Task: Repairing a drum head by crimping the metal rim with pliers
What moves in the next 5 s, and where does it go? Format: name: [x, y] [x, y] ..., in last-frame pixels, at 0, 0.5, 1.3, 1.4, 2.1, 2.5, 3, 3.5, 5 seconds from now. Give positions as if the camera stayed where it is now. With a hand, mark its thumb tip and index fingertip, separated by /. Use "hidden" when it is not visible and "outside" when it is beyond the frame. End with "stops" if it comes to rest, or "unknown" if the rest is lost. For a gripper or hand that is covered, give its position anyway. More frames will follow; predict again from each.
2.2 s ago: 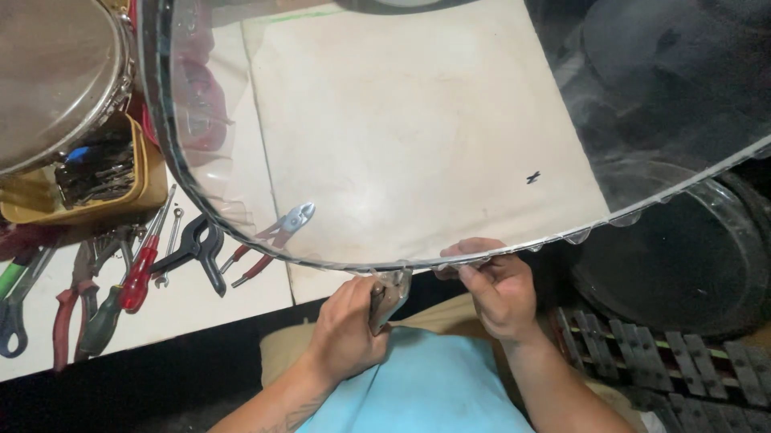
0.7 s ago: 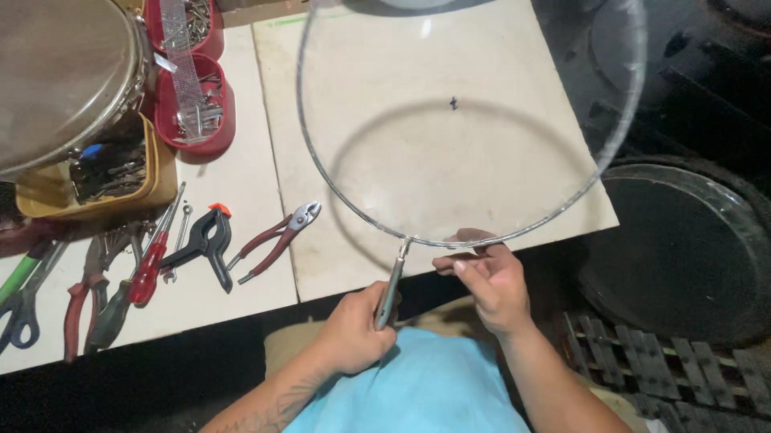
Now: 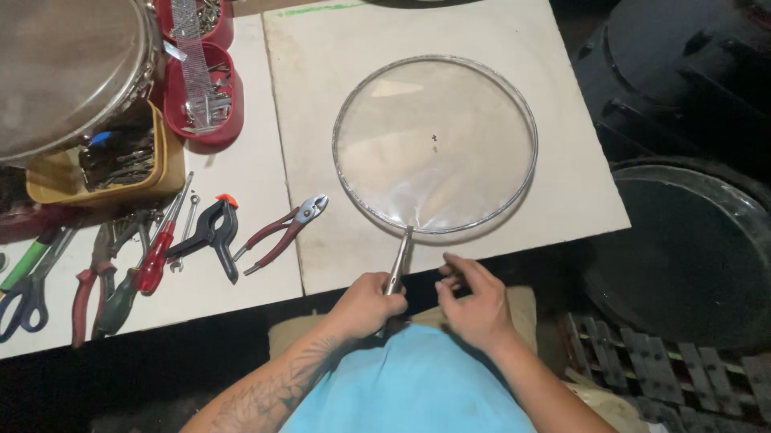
clear drum head with metal rim: [435, 143] [440, 132] [437, 147] [437, 146] [446, 150] [449, 151] [448, 161] stops
silver locking pliers: [398, 269] [414, 247] [405, 263] [403, 261] [412, 268] [420, 294] [425, 304] [422, 307] [418, 288]
red-handled slip-joint pliers: [287, 230] [287, 230] [304, 231] [317, 236] [347, 263] [365, 258] [365, 258] [364, 262] [380, 263]
left hand: [408, 305]/[402, 303] [420, 265]/[395, 283] [293, 251]/[286, 246] [317, 249]/[297, 261] [352, 278]/[358, 281] [353, 290]/[377, 260] [351, 283]/[373, 261] [352, 282]/[348, 280] [369, 285]/[376, 280]
right hand: [440, 284]/[446, 255] [398, 301]/[374, 304] [367, 316]/[380, 334] [365, 311]/[379, 334] [367, 324]/[384, 340] [378, 342]/[409, 356] [380, 359]/[413, 375] [377, 359]/[405, 375] [374, 349]/[399, 363]

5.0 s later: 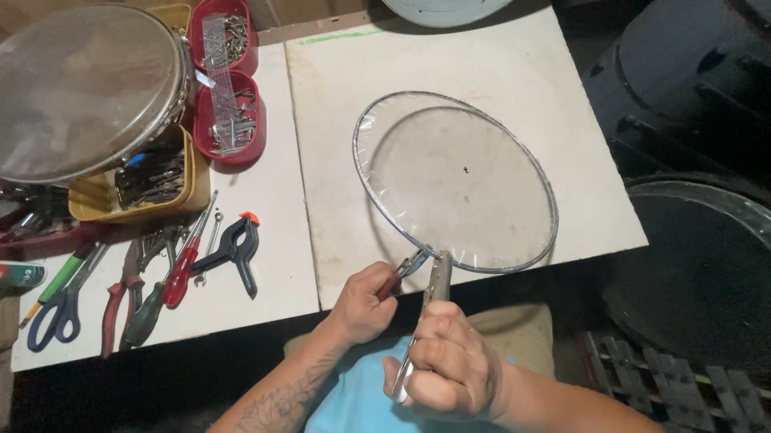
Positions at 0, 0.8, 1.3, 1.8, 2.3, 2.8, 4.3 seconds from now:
clear drum head with metal rim: [458, 179] [461, 164] [464, 170] [470, 166] stops
silver locking pliers: [432, 303] [417, 273] [420, 280] [427, 280] [427, 279] [426, 276] [419, 273]
red-handled slip-joint pliers: [395, 278] [359, 265] [359, 276] [366, 269] [370, 266] [370, 265] [376, 268]
left hand: [383, 300]/[391, 295] [364, 299]/[371, 295] [347, 309]/[362, 302] [350, 298]/[367, 293] [360, 295]/[358, 297] [355, 296]/[363, 296] [365, 296]/[358, 301]
right hand: [389, 363]/[414, 378] [375, 319]/[384, 336] [383, 336]/[391, 350] [391, 336]/[398, 352] [392, 333]/[399, 353] [386, 335]/[391, 348] [377, 328]/[378, 341]

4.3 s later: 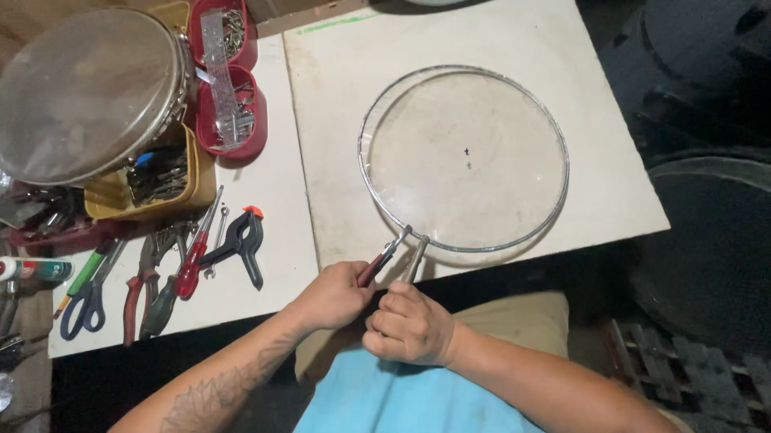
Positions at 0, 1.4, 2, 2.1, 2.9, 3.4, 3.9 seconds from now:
clear drum head with metal rim: [464, 156] [465, 160] [464, 160] [463, 161] [462, 158] [469, 165] [498, 166]
silver locking pliers: [413, 267] [415, 271] [415, 270] [415, 271] [405, 264] [397, 278] [410, 283]
red-handled slip-joint pliers: [378, 261] [372, 262] [385, 271] [386, 272] [339, 238] stops
left hand: [366, 289]/[358, 294] [350, 296]/[360, 296] [371, 300]/[367, 305] [369, 299]/[366, 304] [398, 288]/[404, 294] [394, 310]/[399, 301] [410, 329]/[420, 308]
right hand: [370, 323]/[372, 336] [373, 321]/[379, 340] [371, 323]/[381, 343] [372, 325]/[381, 341] [381, 319]/[348, 312] [461, 258]/[457, 272] [457, 246]/[461, 258]

